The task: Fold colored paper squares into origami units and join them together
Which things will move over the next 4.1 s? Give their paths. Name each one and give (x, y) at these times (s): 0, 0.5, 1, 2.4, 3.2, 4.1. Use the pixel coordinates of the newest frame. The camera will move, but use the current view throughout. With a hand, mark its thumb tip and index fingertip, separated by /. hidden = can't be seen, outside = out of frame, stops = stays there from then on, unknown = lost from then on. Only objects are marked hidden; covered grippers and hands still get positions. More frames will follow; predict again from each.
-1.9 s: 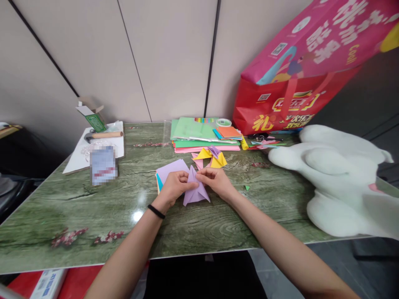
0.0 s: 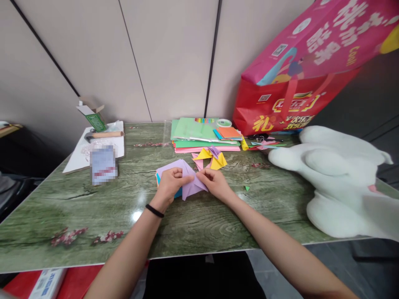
folded lilac origami paper: (193, 183) (192, 184) (188, 180) (192, 173) (195, 169) (195, 164)
left hand: (197, 178)/(185, 178) (198, 179)/(188, 179) (195, 176)/(186, 173) (189, 167)/(186, 163) (192, 177)/(193, 172) (195, 175)/(194, 174)
right hand: (196, 174)/(198, 181) (196, 175)/(198, 181) (194, 176)/(199, 182) (201, 175)/(198, 175) (203, 173)/(199, 171) (201, 173)/(201, 171)

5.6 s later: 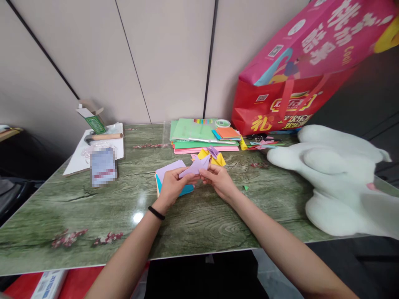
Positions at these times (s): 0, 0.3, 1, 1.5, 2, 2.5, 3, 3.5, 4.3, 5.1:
folded lilac origami paper: (196, 167) (196, 169) (197, 168) (196, 169) (195, 170) (193, 173) (196, 177) (197, 182) (197, 185) (193, 177)
left hand: (197, 174)/(196, 168) (199, 178)/(196, 169) (198, 179)/(199, 168) (199, 178)/(197, 173) (198, 177)/(196, 174) (199, 176)/(195, 181) (202, 178)/(198, 183) (203, 180)/(200, 186) (204, 184)/(201, 179) (191, 180)/(195, 168)

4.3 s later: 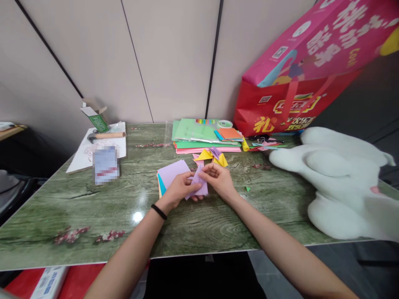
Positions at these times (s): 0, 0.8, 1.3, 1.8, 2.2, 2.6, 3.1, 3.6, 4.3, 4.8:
folded lilac origami paper: (199, 184) (195, 177) (197, 178) (197, 182) (199, 185) (195, 182) (195, 181) (196, 175) (194, 181) (194, 185)
left hand: (206, 184)/(203, 179) (193, 180)/(197, 167) (197, 179)/(199, 169) (199, 175)/(198, 174) (201, 176)/(199, 179) (195, 177)/(194, 174) (193, 175)/(193, 178) (195, 176)/(195, 178) (197, 174)/(198, 174) (198, 175)/(198, 176)
right hand: (198, 176)/(203, 172) (199, 174)/(203, 170) (200, 171)/(201, 173) (198, 175)/(201, 176) (199, 176)/(203, 172) (200, 176)/(198, 171) (199, 176)/(201, 164) (199, 175)/(200, 167) (198, 176)/(196, 172) (196, 179)/(196, 177)

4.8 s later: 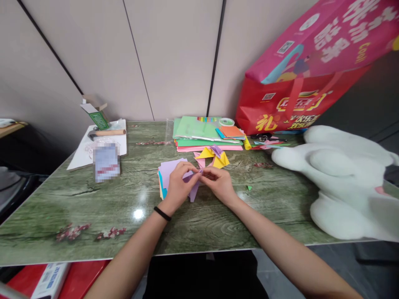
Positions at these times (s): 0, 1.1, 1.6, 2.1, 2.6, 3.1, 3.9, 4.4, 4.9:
folded lilac origami paper: (195, 184) (196, 187) (199, 188) (198, 189) (193, 188) (196, 192) (197, 181) (198, 178) (195, 182)
left hand: (199, 173)/(199, 174) (202, 176)/(202, 173) (204, 179)/(197, 189) (206, 179)/(193, 189) (207, 184)/(206, 192) (207, 184)/(198, 192) (201, 174)/(199, 181) (200, 174)/(201, 173) (199, 175)/(198, 173)
right hand: (197, 177)/(197, 175) (201, 173)/(202, 171) (201, 172)/(204, 172) (202, 170)/(204, 172) (203, 171)/(199, 170) (200, 174)/(201, 174) (201, 174)/(200, 169) (201, 174)/(199, 166) (195, 186)/(192, 166)

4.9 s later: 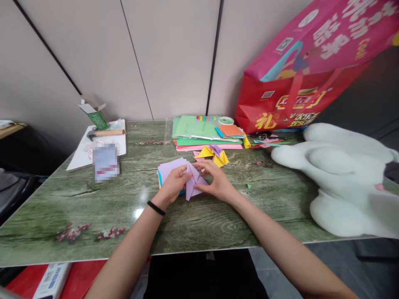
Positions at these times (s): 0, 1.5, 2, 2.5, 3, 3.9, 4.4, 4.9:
folded lilac origami paper: (195, 181) (191, 178) (196, 184) (195, 181) (199, 173) (196, 174) (196, 177) (196, 174)
left hand: (198, 174)/(197, 173) (192, 167)/(188, 169) (200, 173)/(197, 175) (203, 173)/(200, 175) (207, 177)/(205, 169) (205, 178)/(204, 175) (205, 176)/(204, 172) (205, 181)/(199, 166)
right hand: (194, 186)/(191, 166) (203, 233)/(192, 222) (207, 183)/(198, 177) (205, 179)/(202, 176) (210, 174)/(205, 170) (204, 172)/(205, 173) (203, 175)/(203, 176) (204, 175)/(203, 178)

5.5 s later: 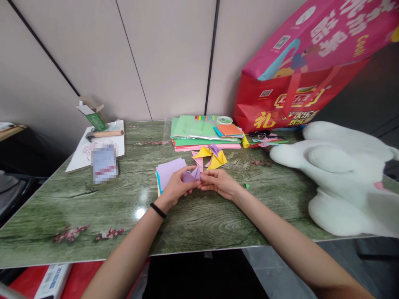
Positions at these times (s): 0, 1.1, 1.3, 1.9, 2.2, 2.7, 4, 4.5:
left hand: (204, 182)/(198, 168) (200, 180)/(197, 167) (201, 178)/(199, 168) (200, 176)/(198, 173) (201, 176)/(198, 176) (202, 177)/(199, 179) (201, 178)/(200, 178) (200, 177)/(198, 172)

